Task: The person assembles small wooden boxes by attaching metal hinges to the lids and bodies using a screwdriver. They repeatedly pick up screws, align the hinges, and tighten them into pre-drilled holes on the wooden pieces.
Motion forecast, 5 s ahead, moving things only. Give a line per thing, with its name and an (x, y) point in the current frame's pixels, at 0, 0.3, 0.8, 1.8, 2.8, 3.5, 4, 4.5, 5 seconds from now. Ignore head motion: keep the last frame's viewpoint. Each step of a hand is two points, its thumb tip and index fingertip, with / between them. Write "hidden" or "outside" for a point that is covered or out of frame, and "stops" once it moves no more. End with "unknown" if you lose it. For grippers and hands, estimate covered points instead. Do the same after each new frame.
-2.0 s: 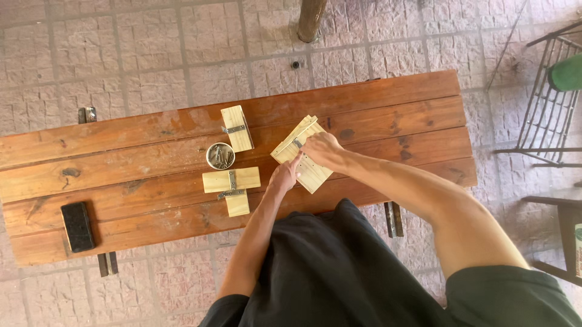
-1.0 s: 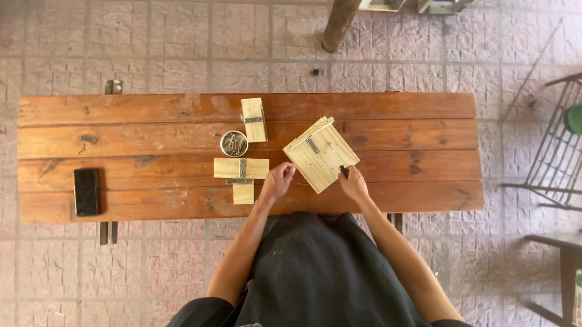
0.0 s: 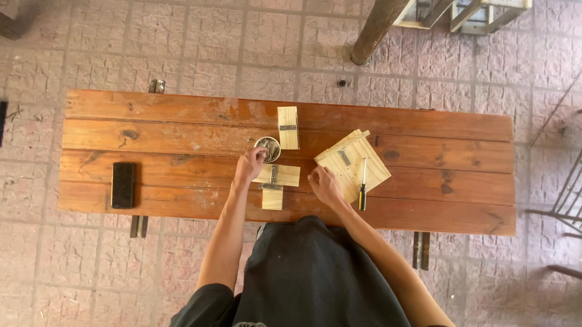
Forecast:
screwdriver with black and yellow handle: (363, 184) (363, 184) (363, 184) (363, 184) (365, 183) (373, 173) (379, 165) (374, 160) (370, 154)
small metal screw: hidden hidden hidden hidden (341, 179) (340, 169) (341, 154) stops
left hand: (265, 155)/(269, 151) (268, 156)/(273, 150) (268, 156)/(269, 156) (269, 158)/(268, 160) (345, 185)/(344, 181) (343, 172)/(343, 169) (344, 161)/(344, 159) (343, 158)/(344, 156) (342, 158)/(342, 155)
right hand: (307, 177)/(311, 177) (289, 177)/(291, 176) (296, 179)/(297, 179) (342, 186)/(342, 187) (361, 188)/(373, 188) (375, 186)/(380, 182) (382, 170)/(385, 161) (380, 165)/(382, 155) (374, 158)/(377, 148)

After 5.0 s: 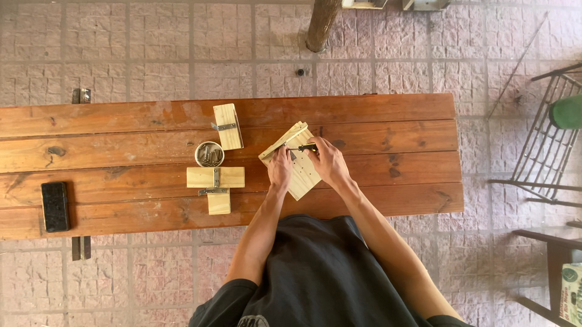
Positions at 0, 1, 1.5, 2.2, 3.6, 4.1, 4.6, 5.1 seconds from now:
screwdriver with black and yellow handle: (303, 148) (296, 142) (292, 135) (292, 138) (288, 141) (292, 141) (289, 139) (286, 134)
left hand: (288, 152)/(288, 149) (280, 154)/(282, 152) (300, 139)/(291, 128) (299, 145)/(306, 141) (300, 146)/(296, 139) (290, 138)/(298, 130) (291, 136)/(293, 133) (298, 140)/(293, 129)
right hand: (308, 152)/(309, 141) (293, 147)/(295, 136) (288, 143)/(292, 137) (294, 149)/(301, 148) (292, 148)/(292, 145) (282, 150)/(293, 144) stops

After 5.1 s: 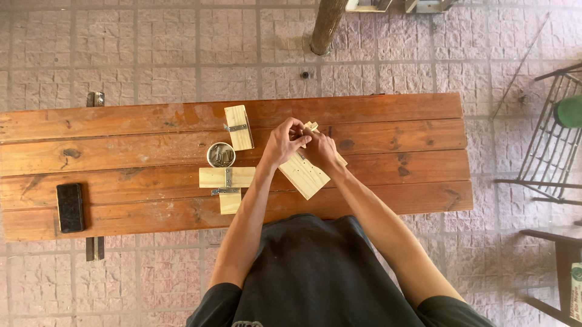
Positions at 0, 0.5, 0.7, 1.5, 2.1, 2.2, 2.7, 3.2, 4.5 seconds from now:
left hand: (310, 140)/(305, 128) (304, 135)/(313, 124) (309, 138)/(304, 132) (310, 139)/(307, 135) (296, 137)/(291, 132) (298, 140)/(295, 138) (290, 153)/(293, 145) (289, 155)/(282, 146) (284, 159)/(281, 152)
right hand: (296, 147)/(302, 140) (296, 142)/(302, 140) (299, 147)/(307, 140) (297, 143)/(303, 143) (314, 153)/(314, 151) (309, 151)/(310, 150) (305, 149)/(308, 150) (305, 161)/(310, 164) (301, 161)/(304, 167)

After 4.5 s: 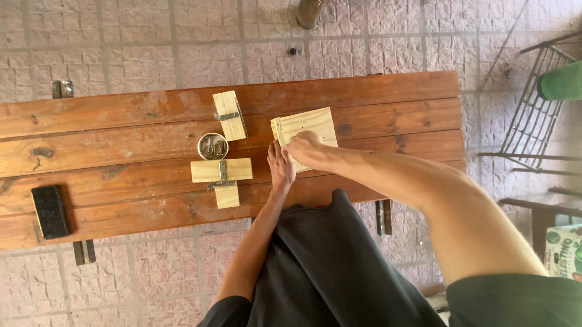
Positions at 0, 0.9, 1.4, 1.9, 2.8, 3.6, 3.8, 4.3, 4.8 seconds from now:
left hand: (282, 148)/(277, 141) (281, 148)/(277, 141) (282, 148)/(281, 134) (292, 138)/(287, 134) (293, 146)/(281, 145) (275, 160)/(273, 166) (280, 158)/(275, 162) (280, 151)/(279, 155) (285, 148)/(275, 147)
right hand: (299, 149)/(303, 155) (292, 145)/(301, 148) (293, 144)/(290, 142) (287, 147)/(292, 141) (314, 161)/(316, 130) (307, 163)/(309, 127) stops

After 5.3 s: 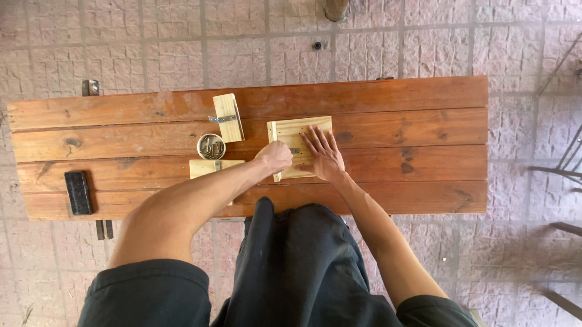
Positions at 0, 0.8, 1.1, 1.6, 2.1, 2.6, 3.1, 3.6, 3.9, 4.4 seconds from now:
left hand: (278, 156)/(275, 164) (272, 154)/(272, 161) (273, 155)/(270, 157) (274, 150)/(273, 163) (277, 156)/(275, 156) (274, 151)/(274, 159) (272, 155)/(266, 157) (271, 157)/(270, 160) (277, 154)/(273, 145) (272, 154)/(271, 155)

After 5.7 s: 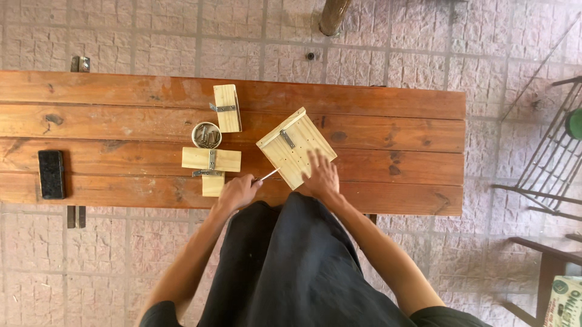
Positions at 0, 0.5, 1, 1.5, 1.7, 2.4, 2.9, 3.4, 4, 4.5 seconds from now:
large wooden panel with raised edge and metal bracket: (296, 148) (287, 152) (284, 148) (282, 147) (282, 147) (287, 137) stops
screwdriver with black and yellow handle: (261, 180) (264, 162) (260, 156) (264, 156) (261, 160) (278, 188) (271, 180) (251, 170) (258, 165) (258, 165)
left hand: (261, 184)/(253, 185) (268, 166)/(261, 159) (262, 158)/(256, 149) (265, 162)/(259, 158) (263, 165)/(256, 163) (279, 194)/(274, 190) (275, 186)/(272, 183) (256, 175)/(254, 173) (261, 173)/(257, 167) (218, 189)/(204, 190)
right hand: (301, 175)/(308, 149) (306, 164)/(317, 147) (301, 160)/(313, 146) (297, 162)/(312, 150) (297, 164)/(313, 153) (310, 166)/(323, 151) (313, 165)/(324, 151) (311, 167)/(324, 155) (311, 170)/(325, 158) (260, 182)/(265, 184)

